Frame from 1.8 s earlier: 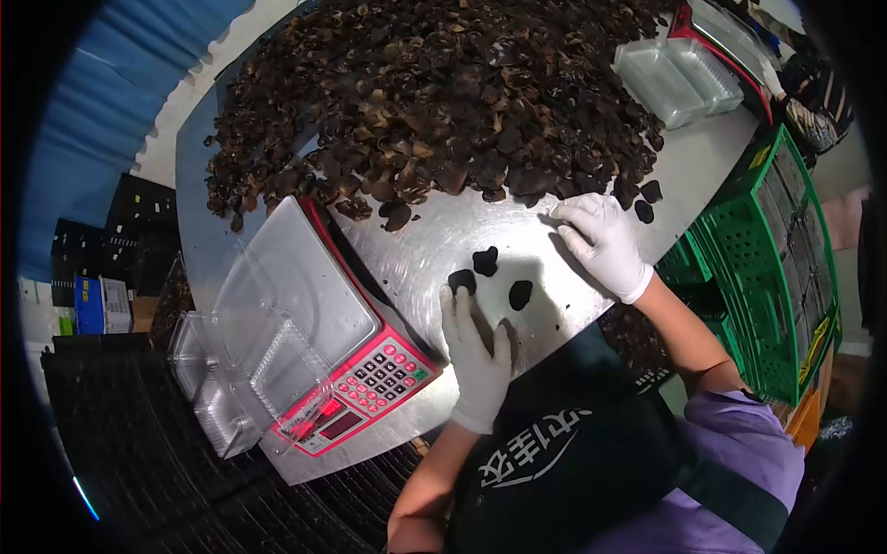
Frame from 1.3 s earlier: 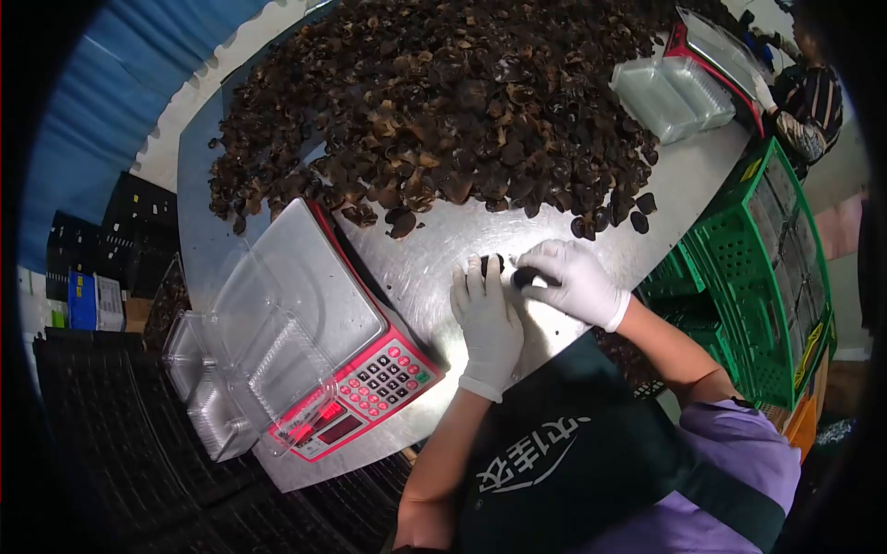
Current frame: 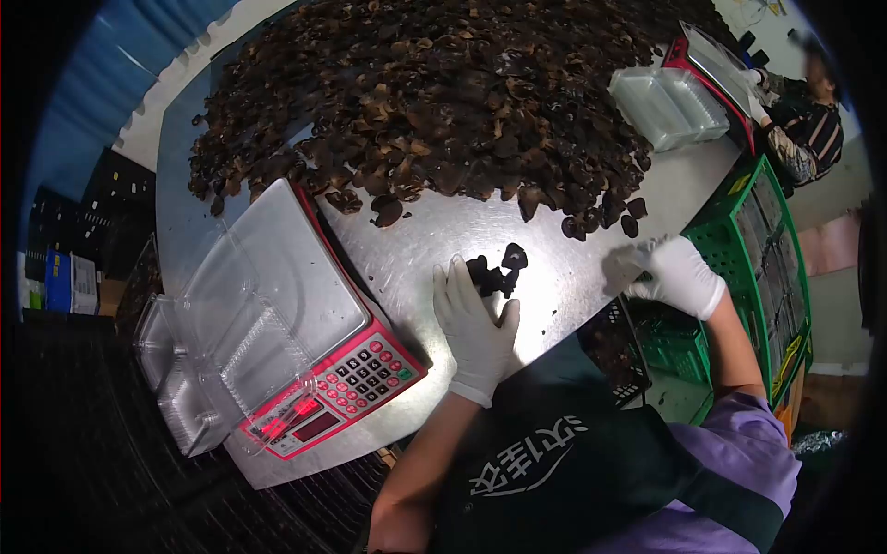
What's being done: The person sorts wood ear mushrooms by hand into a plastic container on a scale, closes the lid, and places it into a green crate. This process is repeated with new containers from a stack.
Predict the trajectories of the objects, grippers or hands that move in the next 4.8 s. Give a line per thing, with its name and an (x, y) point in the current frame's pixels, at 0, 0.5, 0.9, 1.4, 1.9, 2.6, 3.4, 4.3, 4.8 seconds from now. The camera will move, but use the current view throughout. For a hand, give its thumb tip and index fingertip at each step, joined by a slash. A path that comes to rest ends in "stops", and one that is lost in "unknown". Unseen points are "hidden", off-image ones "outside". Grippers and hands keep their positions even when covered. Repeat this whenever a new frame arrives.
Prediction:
left hand: (507, 300)/(456, 262) (506, 304)/(453, 265) (504, 306)/(463, 265) (510, 293)/(456, 251) (447, 183)/(426, 186) (472, 248)/(450, 219) (485, 276)/(469, 254) (490, 276)/(444, 231) (453, 290)/(425, 251)
right hand: (627, 292)/(623, 268) (536, 205)/(529, 182) (541, 224)/(535, 190) (485, 203)/(487, 159) (518, 272)/(518, 264) (527, 215)/(524, 206) (463, 173)/(463, 166) (476, 188)/(481, 187) (595, 263)/(597, 258)

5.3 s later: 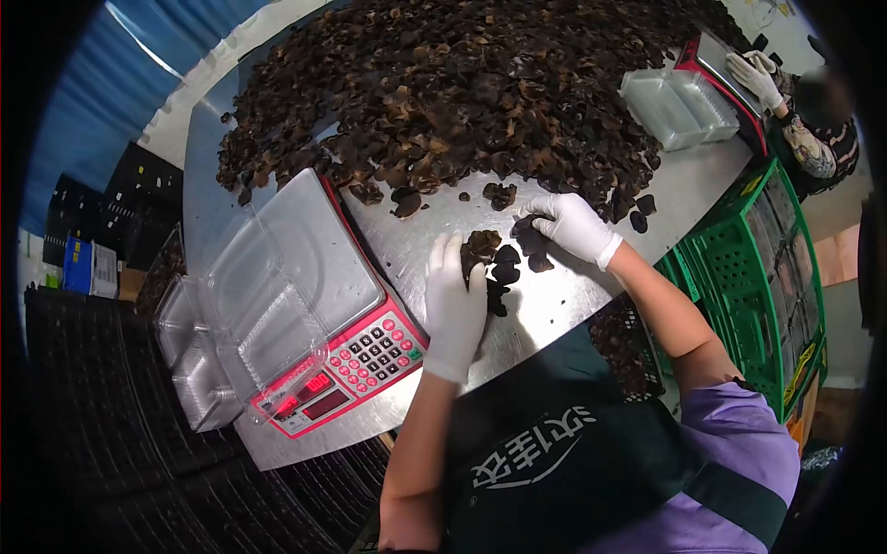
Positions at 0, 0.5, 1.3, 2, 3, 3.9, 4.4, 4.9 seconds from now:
left hand: (475, 267)/(455, 235) (437, 222)/(445, 217) (449, 263)/(436, 233) (447, 276)/(430, 246) (451, 224)/(450, 212) (475, 316)/(440, 271) (521, 314)/(444, 262) (505, 298)/(456, 229)
right hand: (534, 225)/(522, 216) (534, 209)/(523, 201) (500, 256)/(503, 250) (634, 314)/(636, 306) (532, 200)/(525, 189) (555, 294)/(543, 272) (523, 257)/(509, 211) (527, 310)/(504, 234)

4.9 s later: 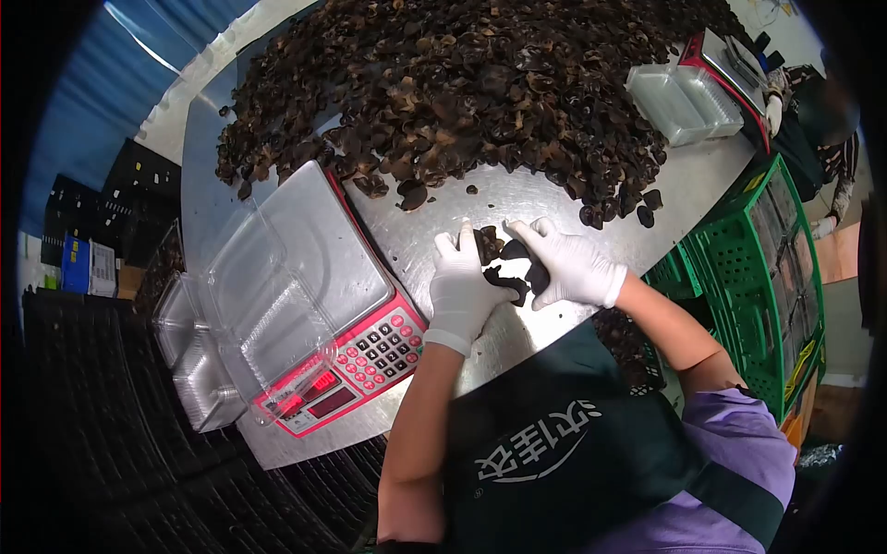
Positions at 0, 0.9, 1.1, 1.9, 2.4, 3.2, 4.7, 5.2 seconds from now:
handful of wood ear mushrooms: (507, 266) (286, 340) (247, 352) (270, 342) stops
handful of wood ear mushrooms: hidden hidden hidden hidden hidden (513, 245) (531, 262) (546, 261)
left hand: (514, 293)/(464, 222) (307, 355)/(260, 312) (260, 362)/(225, 329) (263, 358)/(235, 329) (508, 334)/(482, 279) (532, 275)/(476, 227) (498, 254)/(495, 244) (511, 257)/(507, 243)
right hand: (536, 305)/(513, 228) (311, 346)/(269, 309) (269, 342)/(238, 317) (416, 355)/(418, 338) (643, 208)/(652, 181) (642, 206)/(651, 190) (571, 200)/(570, 197) (585, 201)/(586, 201)

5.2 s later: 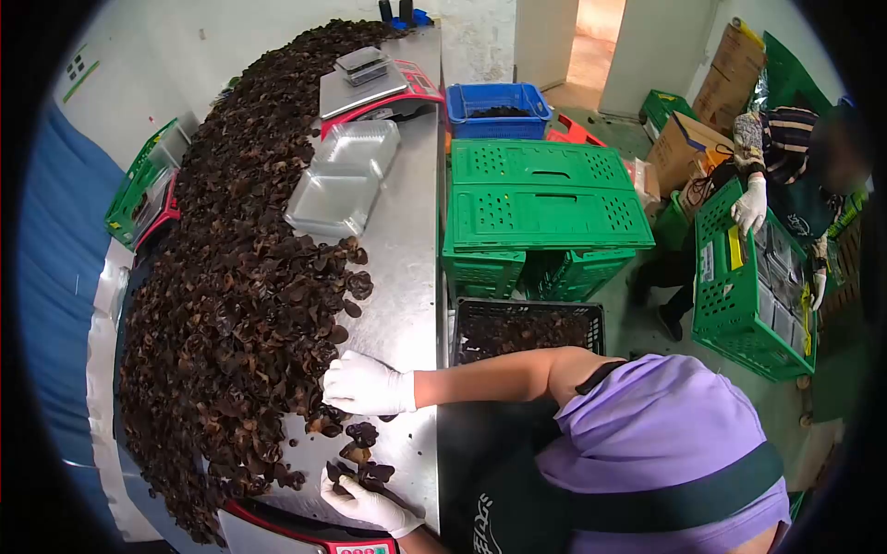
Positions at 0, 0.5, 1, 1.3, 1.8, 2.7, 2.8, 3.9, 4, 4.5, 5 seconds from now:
handful of wood ear mushrooms: (359, 460) (352, 472) (360, 487) (364, 461) (375, 458) (375, 458) (375, 458) (357, 431) (343, 450) outside outside
left hand: (339, 478)/(330, 470) (322, 500)/(320, 498) (363, 495)/(324, 492) (372, 479)/(339, 476) (316, 450)/(310, 453) (389, 501)/(328, 493) (386, 501)/(324, 492) (347, 468)/(334, 460) (333, 487)/(323, 477) outside outside
right hand: (334, 402)/(337, 398) (349, 385)/(342, 378) (358, 448)/(347, 446) (370, 448)/(357, 451) (326, 392)/(328, 385) (366, 407)/(367, 397) (375, 409)/(375, 401) (356, 460)/(332, 449) (342, 482)/(323, 474) outside (338, 450)/(306, 437)

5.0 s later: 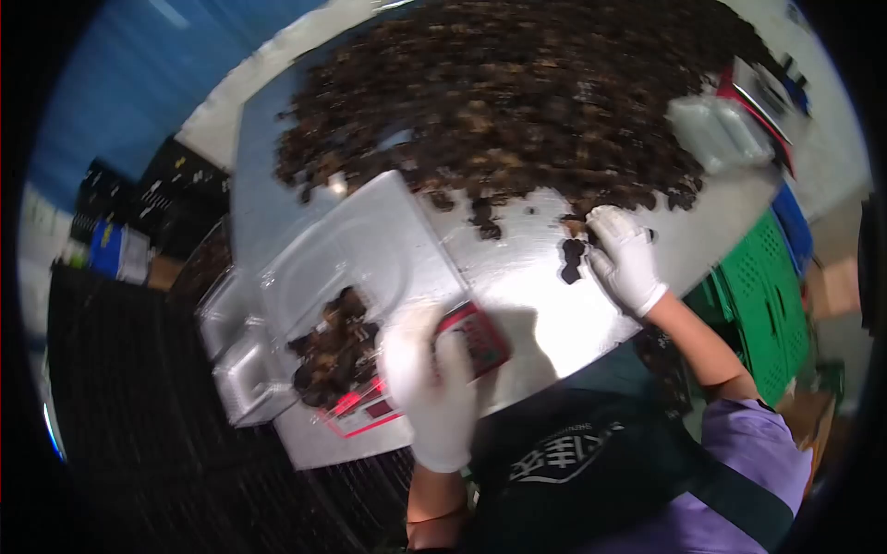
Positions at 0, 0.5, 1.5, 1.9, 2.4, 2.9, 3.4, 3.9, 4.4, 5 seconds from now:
small bunch of wood ear mushrooms: hidden hidden (559, 246) (550, 247) (593, 243) (565, 258) (573, 272) (389, 378) (336, 340) (337, 351)
glossy round wood ear mushroom: (643, 237) (643, 237) (643, 237) (643, 237) (643, 237) (643, 237) (645, 252) (624, 223) (632, 289) hidden
left hand: (445, 339)/(439, 308) (572, 279)/(568, 268) (574, 250)/(571, 227) (570, 242)/(566, 235) (608, 241)/(599, 234) (579, 261)/(572, 244) (582, 266)/(581, 259) (390, 355)/(384, 354) (334, 351)/(300, 325) (489, 390)/(484, 373)
right hand: (596, 253)/(592, 218) (644, 251)/(645, 227) (711, 320)/(707, 293) (633, 243)/(637, 228) (643, 236)/(634, 219) (592, 257)/(589, 240) (654, 261)/(659, 231) (632, 221)/(627, 214) (376, 334)/(348, 321) (633, 254)/(629, 230)

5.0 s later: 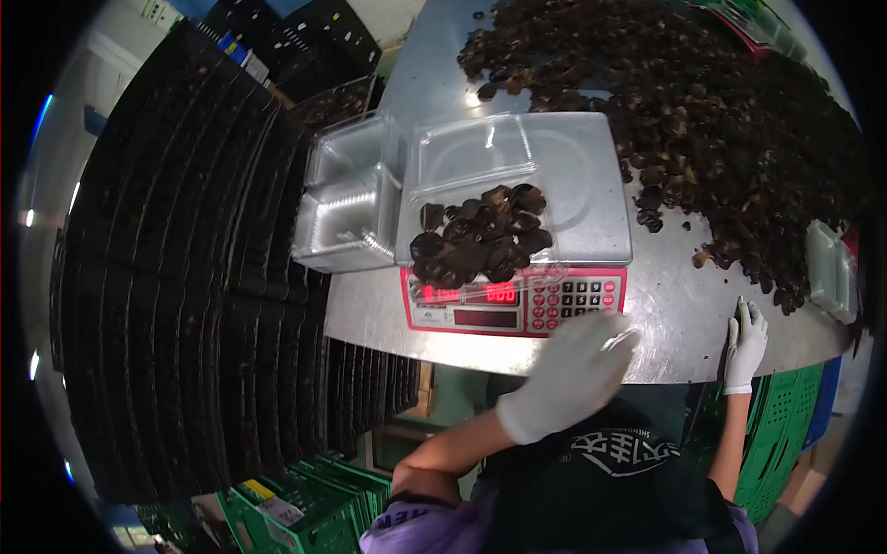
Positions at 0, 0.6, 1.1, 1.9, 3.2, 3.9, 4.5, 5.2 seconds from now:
few brown wood ear mushrooms: hidden hidden hidden (644, 268) (609, 351) (453, 244) (473, 237) (473, 237)
left hand: (614, 356)/(629, 335) (687, 361)/(699, 329) (699, 270)/(694, 253) (694, 281)/(699, 268) (669, 335)/(682, 322) (444, 269)/(431, 218) (379, 275)/(361, 243) (550, 307)/(567, 279)
right hand: (736, 320)/(745, 298) (748, 282)/(753, 255) (746, 300)/(750, 289) (769, 294)/(765, 297) (768, 279)/(768, 274) (502, 255)/(505, 194) (676, 263)/(675, 251) (740, 281)/(742, 269)

